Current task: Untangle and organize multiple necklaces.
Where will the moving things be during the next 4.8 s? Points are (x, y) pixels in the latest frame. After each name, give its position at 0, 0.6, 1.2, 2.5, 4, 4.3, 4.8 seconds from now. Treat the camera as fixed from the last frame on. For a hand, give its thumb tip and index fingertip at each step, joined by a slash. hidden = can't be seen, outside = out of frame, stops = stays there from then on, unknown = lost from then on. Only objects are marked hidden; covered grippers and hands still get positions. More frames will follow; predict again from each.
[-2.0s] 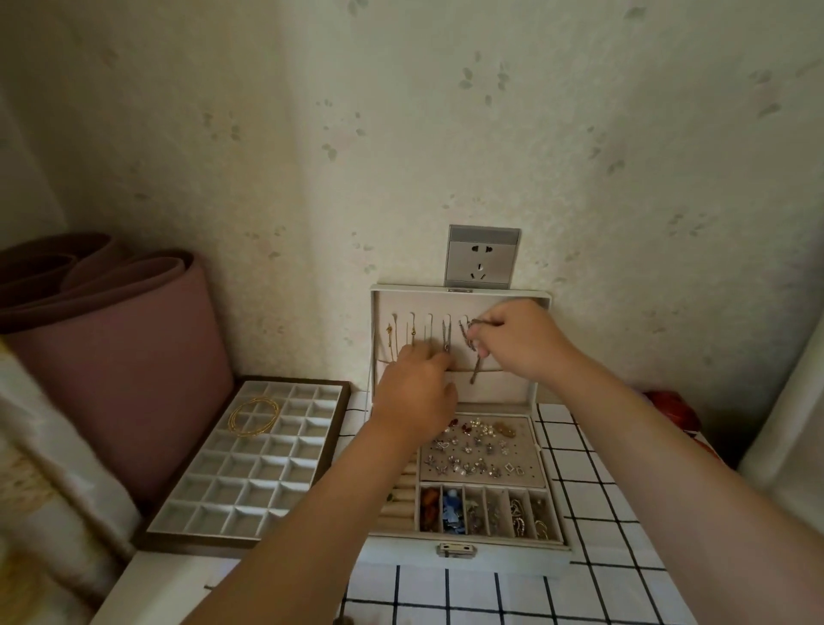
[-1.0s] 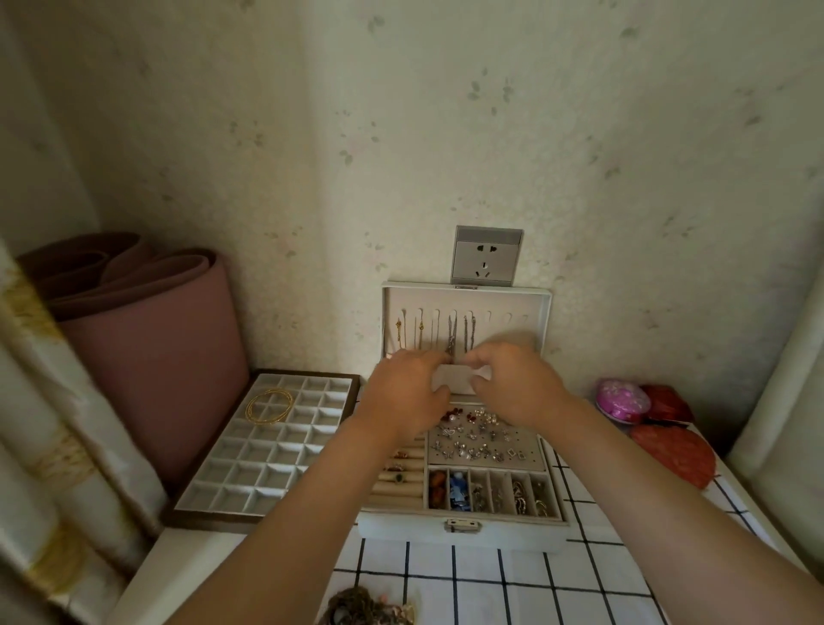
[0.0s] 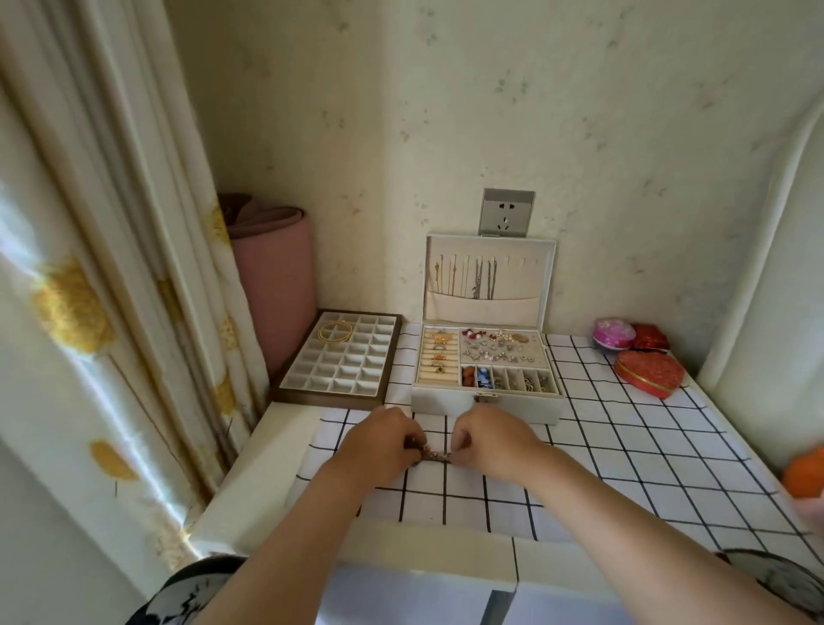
tangled bunch of necklaces: (431, 455) (470, 450) (489, 455) (501, 443) (501, 465) (501, 456) (505, 449)
left hand: (421, 447)/(431, 439) (482, 450)/(486, 445) (501, 440)/(509, 438) (497, 403)/(498, 408) (495, 435)/(499, 437) (491, 423)/(492, 436) (496, 407)/(502, 411)
right hand: (452, 454)/(449, 455) (526, 413)/(502, 406) (555, 434)/(541, 437) (524, 395)/(538, 424) (502, 444)/(498, 446) (516, 422)/(515, 430) (521, 405)/(522, 414)

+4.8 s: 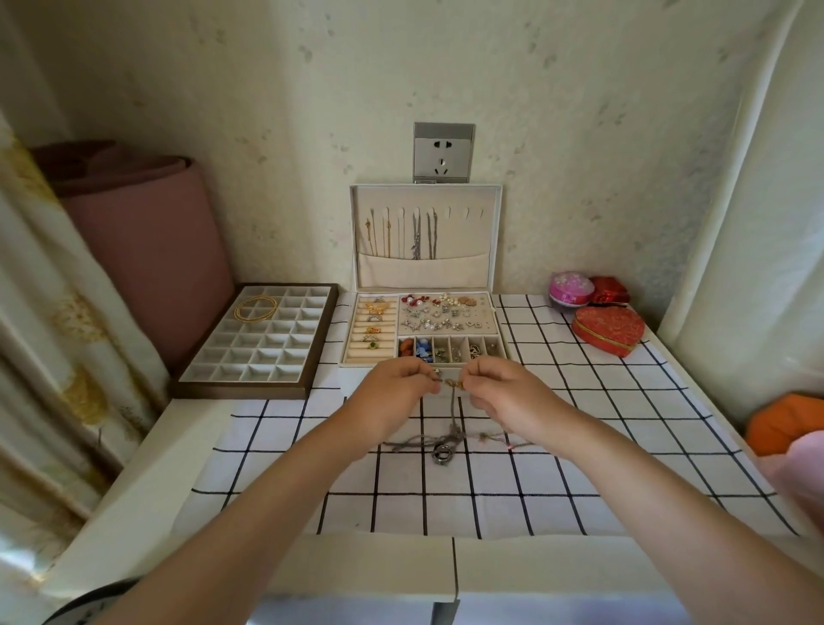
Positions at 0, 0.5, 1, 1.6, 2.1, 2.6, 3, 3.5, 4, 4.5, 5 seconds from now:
tangled bunch of necklaces: (448, 432) (449, 438) (458, 439) (448, 430) (461, 429) (450, 424) (449, 429) (454, 430) (463, 430) (415, 434) (438, 430)
left hand: (434, 386)/(438, 391) (437, 383)/(440, 401) (455, 398)/(456, 402) (419, 378)/(417, 385) (459, 450)/(461, 435) (420, 365)/(438, 385) (396, 345)/(408, 362) (411, 349)/(423, 365) (449, 411)/(449, 421) (415, 380)/(414, 395) (439, 383)/(435, 410)
right hand: (462, 380)/(462, 391) (453, 400)/(455, 409) (467, 393)/(450, 385) (488, 416)/(476, 413) (476, 421)/(461, 419) (456, 407)/(459, 413) (462, 411)/(442, 407) (460, 399)/(459, 420) (478, 348)/(473, 388) (502, 331)/(490, 357) (441, 399)/(434, 407)

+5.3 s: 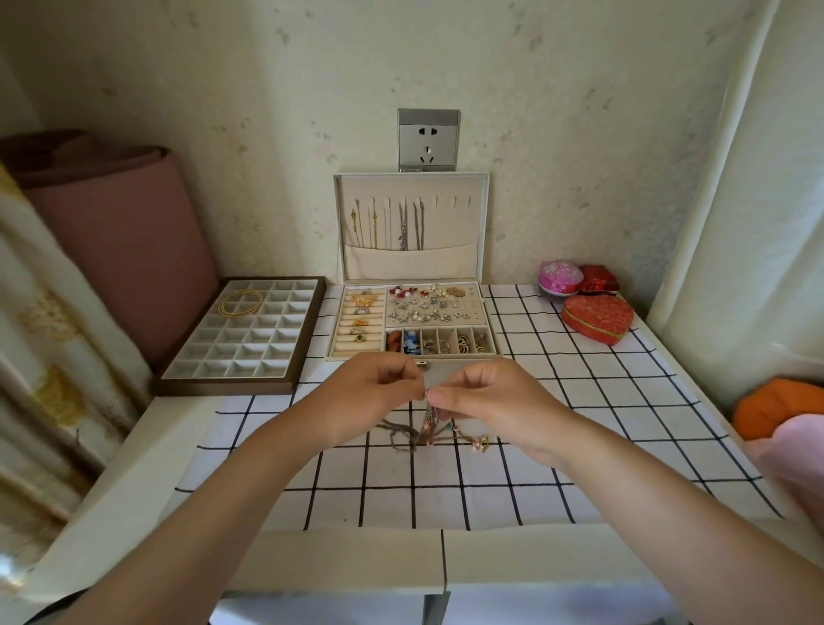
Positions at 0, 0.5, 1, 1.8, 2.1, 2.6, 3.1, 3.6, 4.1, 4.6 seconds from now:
tangled bunch of necklaces: (427, 429) (426, 435) (429, 431) (438, 409) (439, 419) (427, 432) (429, 434) (427, 418) (431, 413) (422, 412)
left hand: (423, 384)/(424, 399) (427, 389)/(430, 399) (423, 367)/(419, 389) (389, 387)/(385, 407) (363, 402)/(360, 420) (316, 427)/(310, 439) (406, 444)/(409, 435) (397, 404)/(398, 415) (391, 405)/(389, 411) (361, 424)/(359, 442)
right hand: (419, 397)/(425, 403) (436, 406)/(428, 414) (448, 406)/(449, 418) (489, 322)/(501, 342) (513, 314)/(529, 328) (504, 387)/(518, 400) (448, 413)/(436, 409) (434, 403)/(444, 425) (439, 395)/(431, 397) (450, 378)/(463, 406)

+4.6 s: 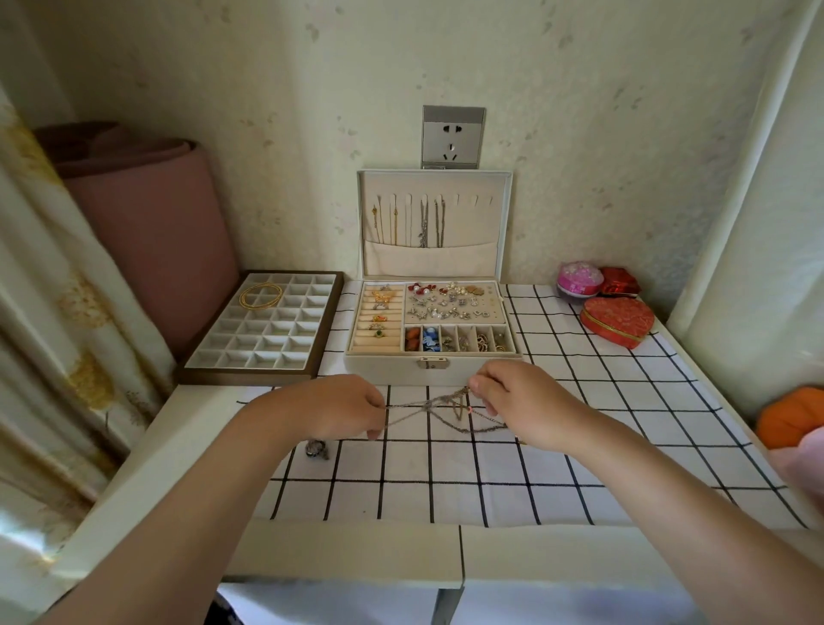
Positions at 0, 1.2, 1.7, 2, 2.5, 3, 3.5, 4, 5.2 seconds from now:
tangled bunch of necklaces: (442, 408) (442, 418) (442, 423) (452, 427) (446, 419) (446, 420) (443, 420) (453, 427) (446, 427)
left hand: (381, 418)/(379, 436) (444, 382)/(446, 388) (443, 380)/(449, 392) (449, 393)/(456, 402) (442, 382)/(449, 384) (443, 389)/(451, 388) (442, 372)/(449, 385) (451, 374)/(458, 396) (460, 367)/(464, 373)
right hand: (471, 375)/(482, 404) (464, 381)/(462, 381) (446, 387)/(443, 393) (463, 401)/(454, 409) (455, 400)/(446, 396) (449, 379)/(446, 390) (459, 376)/(446, 393) (464, 385)/(459, 379) (466, 356)/(464, 384)

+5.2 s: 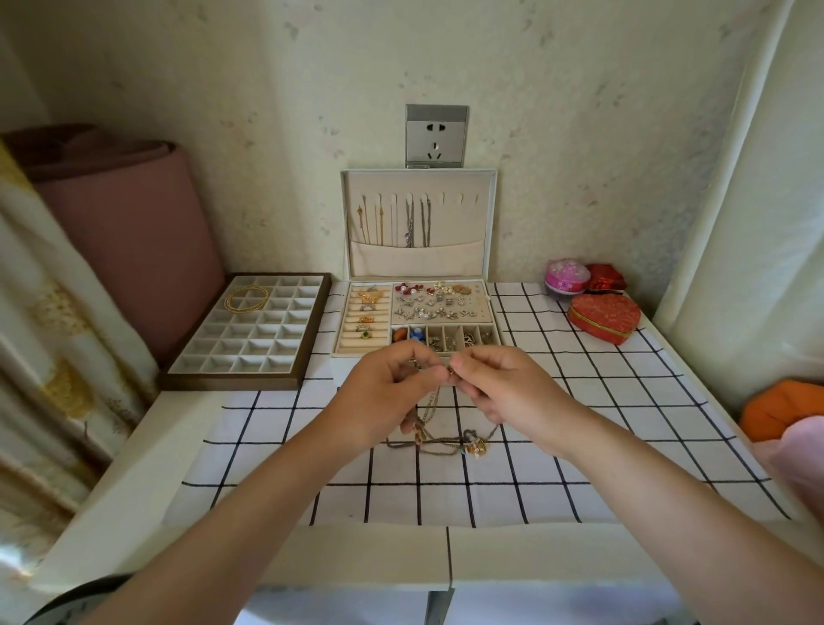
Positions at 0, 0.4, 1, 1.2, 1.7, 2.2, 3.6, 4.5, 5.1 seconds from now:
tangled bunch of necklaces: (431, 428) (429, 428) (431, 429) (432, 431) (433, 433) (444, 439) (435, 432) (434, 422) (444, 414)
left hand: (445, 368)/(449, 373) (433, 374)/(441, 387) (434, 370)/(437, 380) (430, 371)/(435, 385) (443, 380)/(444, 387) (442, 392)/(439, 396) (445, 383)/(452, 375) (397, 347)/(413, 355) (341, 301)/(363, 288)
right hand: (451, 356)/(449, 384) (440, 374)/(440, 375) (442, 375)/(440, 379) (445, 386)/(441, 393) (449, 383)/(449, 401) (451, 404)/(440, 411) (454, 385)/(446, 392) (467, 352)/(478, 380) (539, 329)/(534, 351)

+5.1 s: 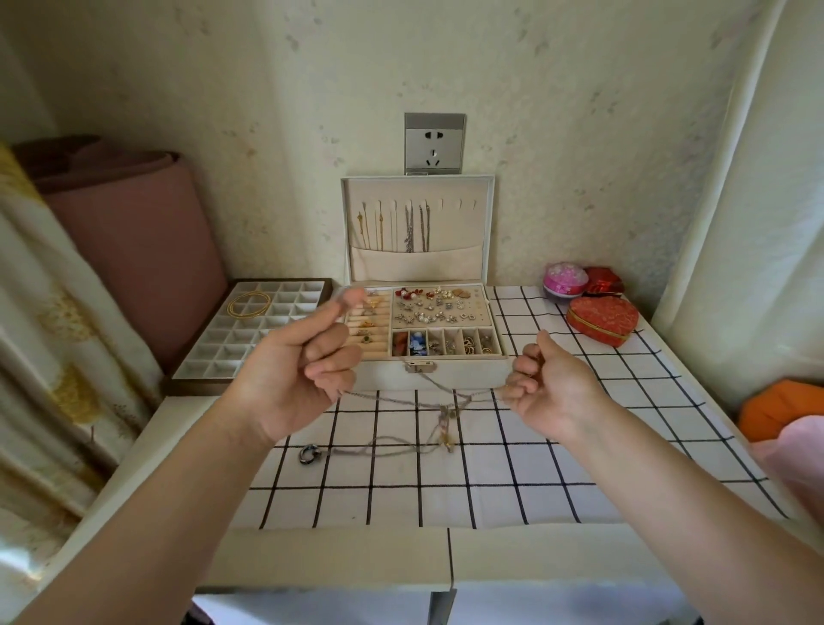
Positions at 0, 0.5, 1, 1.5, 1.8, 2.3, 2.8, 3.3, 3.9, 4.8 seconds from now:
tangled bunch of necklaces: (444, 416) (441, 418) (406, 429) (352, 476) (349, 483) (364, 478) (380, 436) (383, 442) (369, 439) (353, 448)
left hand: (342, 307)/(364, 294) (288, 329)/(306, 324) (253, 379)/(258, 389) (208, 423)/(205, 433) (316, 423)/(332, 415) (323, 421)/(330, 418) (289, 399)/(303, 383) (367, 424)/(371, 423) (366, 433)/(362, 428) (360, 417)/(360, 424)
right hand: (538, 332)/(532, 354) (508, 361)/(508, 369) (460, 356)/(465, 378) (390, 501)/(387, 509) (416, 499)/(385, 508) (392, 475)/(389, 468) (435, 444)/(421, 429) (398, 437)/(396, 442) (382, 416)/(379, 429) (369, 408)/(366, 421)

